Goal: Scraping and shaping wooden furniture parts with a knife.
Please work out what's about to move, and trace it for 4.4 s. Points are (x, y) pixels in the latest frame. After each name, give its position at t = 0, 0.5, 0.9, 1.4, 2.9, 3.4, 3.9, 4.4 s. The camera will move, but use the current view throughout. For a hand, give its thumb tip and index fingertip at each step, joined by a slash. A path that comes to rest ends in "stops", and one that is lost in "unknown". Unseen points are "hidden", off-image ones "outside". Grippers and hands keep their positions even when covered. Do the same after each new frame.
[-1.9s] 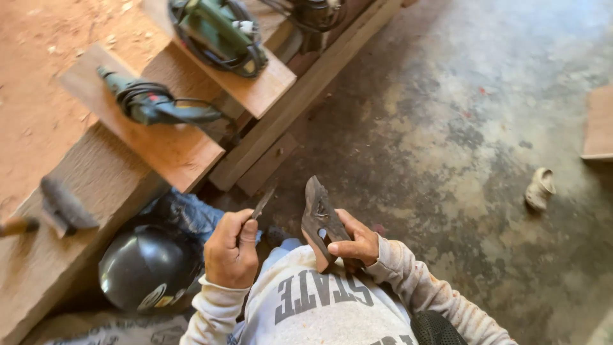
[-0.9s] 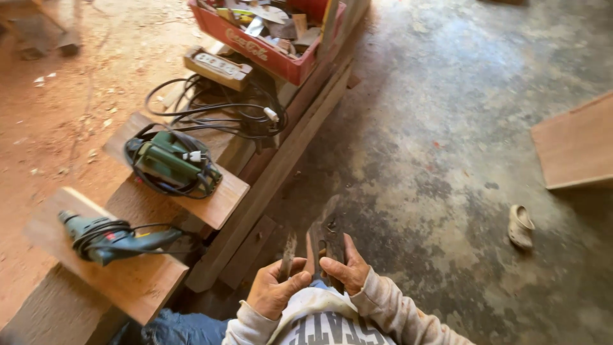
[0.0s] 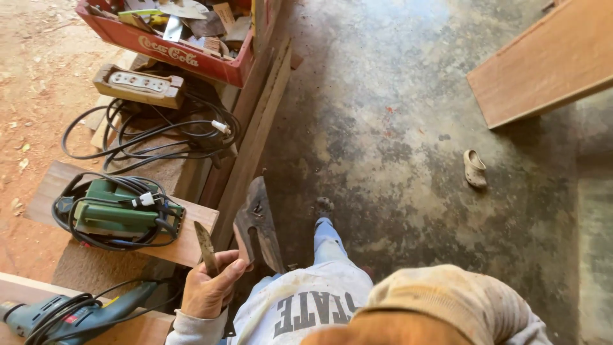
flat metal blade knife: (211, 265) (283, 179) (349, 89) outside outside outside outside outside
dark slotted wooden piece with pointed tip: (258, 224) (313, 153) (370, 71) outside outside outside stops
left hand: (237, 264)/(242, 255) (310, 176)/(306, 176) (374, 85)/(366, 90) outside outside outside outside outside
right hand: outside (509, 104)/(494, 124) (415, 87)/(393, 90) (406, 2)/(397, 7) outside outside outside outside

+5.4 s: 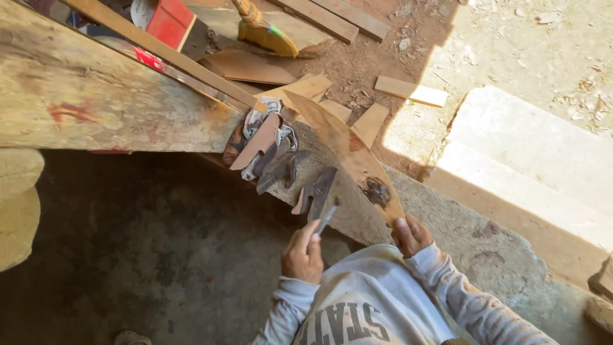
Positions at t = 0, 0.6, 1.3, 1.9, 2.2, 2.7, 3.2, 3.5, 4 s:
flat metal blade knife: (316, 232) (306, 218) (312, 222) (313, 223) (314, 230) (284, 205) (277, 203) (276, 209) (278, 215)
curved plywood scrap with dark putty blob: (349, 153) (359, 166) stops
left hand: (315, 236)/(317, 222) (308, 224)/(312, 207) (320, 234)/(320, 215) (324, 228)/(322, 210) (325, 235)/(326, 217) (289, 207)/(302, 198) (293, 199)/(303, 189) (292, 201)/(302, 190) (285, 213)/(297, 203)
right hand: (401, 220)/(395, 230) (407, 221)/(403, 236) (392, 239)/(408, 244) stops

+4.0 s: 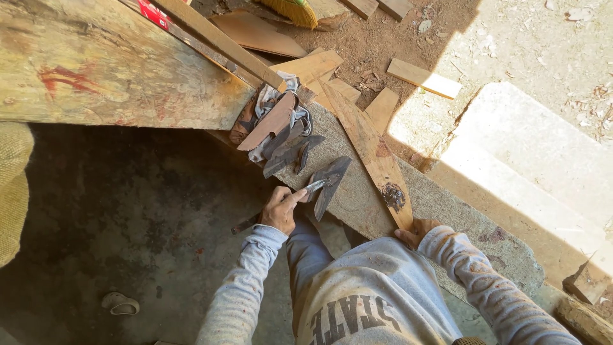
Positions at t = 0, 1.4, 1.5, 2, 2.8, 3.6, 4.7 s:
flat metal blade knife: (285, 203) (283, 188) (283, 189) (290, 169) (279, 170) (288, 215) (266, 224)
curved plywood scrap with dark putty blob: (372, 156) (372, 156) (372, 156) (372, 156) (371, 155) (369, 161) (346, 198)
left hand: (293, 202)/(307, 192) (291, 186)/(292, 183) (288, 187)/(291, 184) (301, 170)/(299, 172) (299, 170)/(298, 168) (294, 211)/(295, 206) (273, 227)/(269, 225)
right hand: (396, 235)/(412, 239) (398, 235)/(410, 239) (396, 235)/(410, 239) (396, 236)/(409, 240) (397, 236)/(410, 240) (402, 245)/(425, 246) (292, 144)/(282, 121)

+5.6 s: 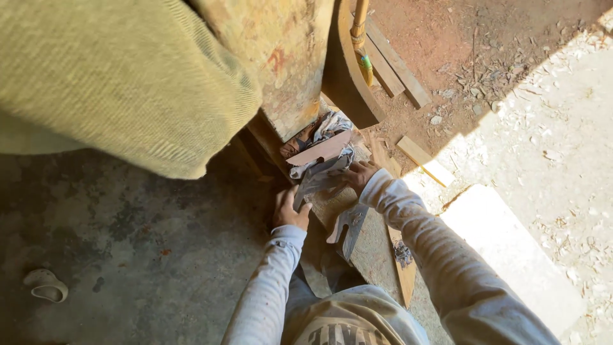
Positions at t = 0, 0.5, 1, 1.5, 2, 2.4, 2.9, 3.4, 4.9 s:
flat metal blade knife: (291, 215) (294, 202) (287, 217) (284, 259) (313, 282) (325, 279) (309, 275) (269, 284) (295, 338)
dark slotted wooden piece with wavy edge: (321, 179) (329, 184) (315, 195) (332, 220) (342, 242) (340, 247) (336, 246) (320, 242) (328, 295)
small dark curved wood strip: (338, 173) (381, 202) (344, 190) stops
left hand: (311, 203)/(298, 186) (317, 200)/(309, 196) (301, 223)/(301, 234) (288, 272)/(293, 261) (310, 300)/(309, 280) (320, 298)/(326, 274) (303, 305)/(307, 277) (262, 316)/(268, 282) (288, 339)/(314, 344)
right hand: (344, 184)/(344, 176) (397, 203)/(398, 196) (357, 186)/(358, 180) (359, 209)/(340, 201) (365, 229)/(336, 238) (366, 243)/(355, 231) (357, 249)/(347, 233) (321, 261)/(313, 244) (370, 321)/(338, 300)

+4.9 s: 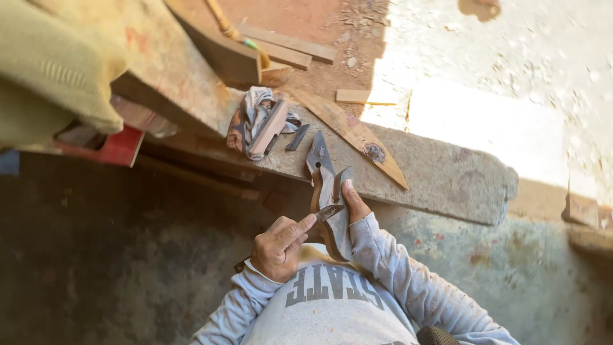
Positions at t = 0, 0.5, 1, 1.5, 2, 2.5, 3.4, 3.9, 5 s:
flat metal blade knife: (302, 228) (228, 262) (237, 274) (274, 282) (268, 288) (232, 272) (181, 279) (162, 287) outside
dark slotted wooden piece with wavy edge: (332, 213) (298, 241) (312, 260) (339, 279) (332, 280) (325, 281) (290, 276) (265, 275) (205, 268)
left hand: (301, 237)/(314, 218) (227, 266)/(239, 258) (248, 272)/(245, 277) (275, 287)/(282, 281) (273, 294)/(280, 285) (261, 282)/(279, 280) (210, 287)/(230, 288) (187, 294)/(206, 292) (133, 326)/(141, 303)
right hand: (350, 184)/(323, 191) (318, 220)/(298, 221) (339, 231)/(316, 235) (357, 259)/(343, 259) (349, 260)/(338, 262) (342, 262)/(329, 265) (298, 253)/(291, 260) (268, 251)/(264, 264) (197, 246)/(203, 260)

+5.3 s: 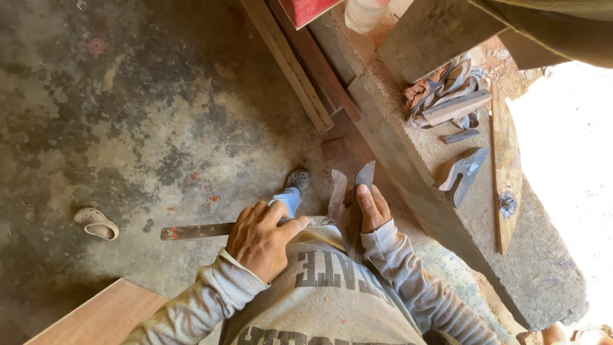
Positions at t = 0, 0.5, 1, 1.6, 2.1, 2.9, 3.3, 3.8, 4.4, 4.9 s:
flat metal blade knife: (247, 228) (252, 225) (275, 201) (429, 195) (429, 170) (428, 170) (425, 173) (456, 173) (475, 185) (463, 184)
dark slotted wooden piece with wavy edge: (350, 206) (357, 208) (401, 222) (502, 273) (485, 238) (474, 232) (462, 234) (501, 230) (519, 236) (523, 237)
left hand: (285, 230)/(304, 218) (288, 227)/(311, 220) (308, 205)/(328, 199) (443, 196)/(461, 188) (446, 173)/(461, 168) (452, 178)/(456, 172) (447, 179)/(455, 173) (465, 180)/(477, 176) (482, 207)/(500, 218) (473, 210)/(493, 218)
right hand: (365, 190)/(352, 196) (374, 193)/(359, 196) (418, 212)/(403, 203) (522, 261)/(503, 265) (508, 224)/(478, 223) (496, 213)/(470, 214) (487, 215)/(464, 215) (522, 207)/(485, 214) (522, 210)/(503, 227) (527, 210)/(511, 231)

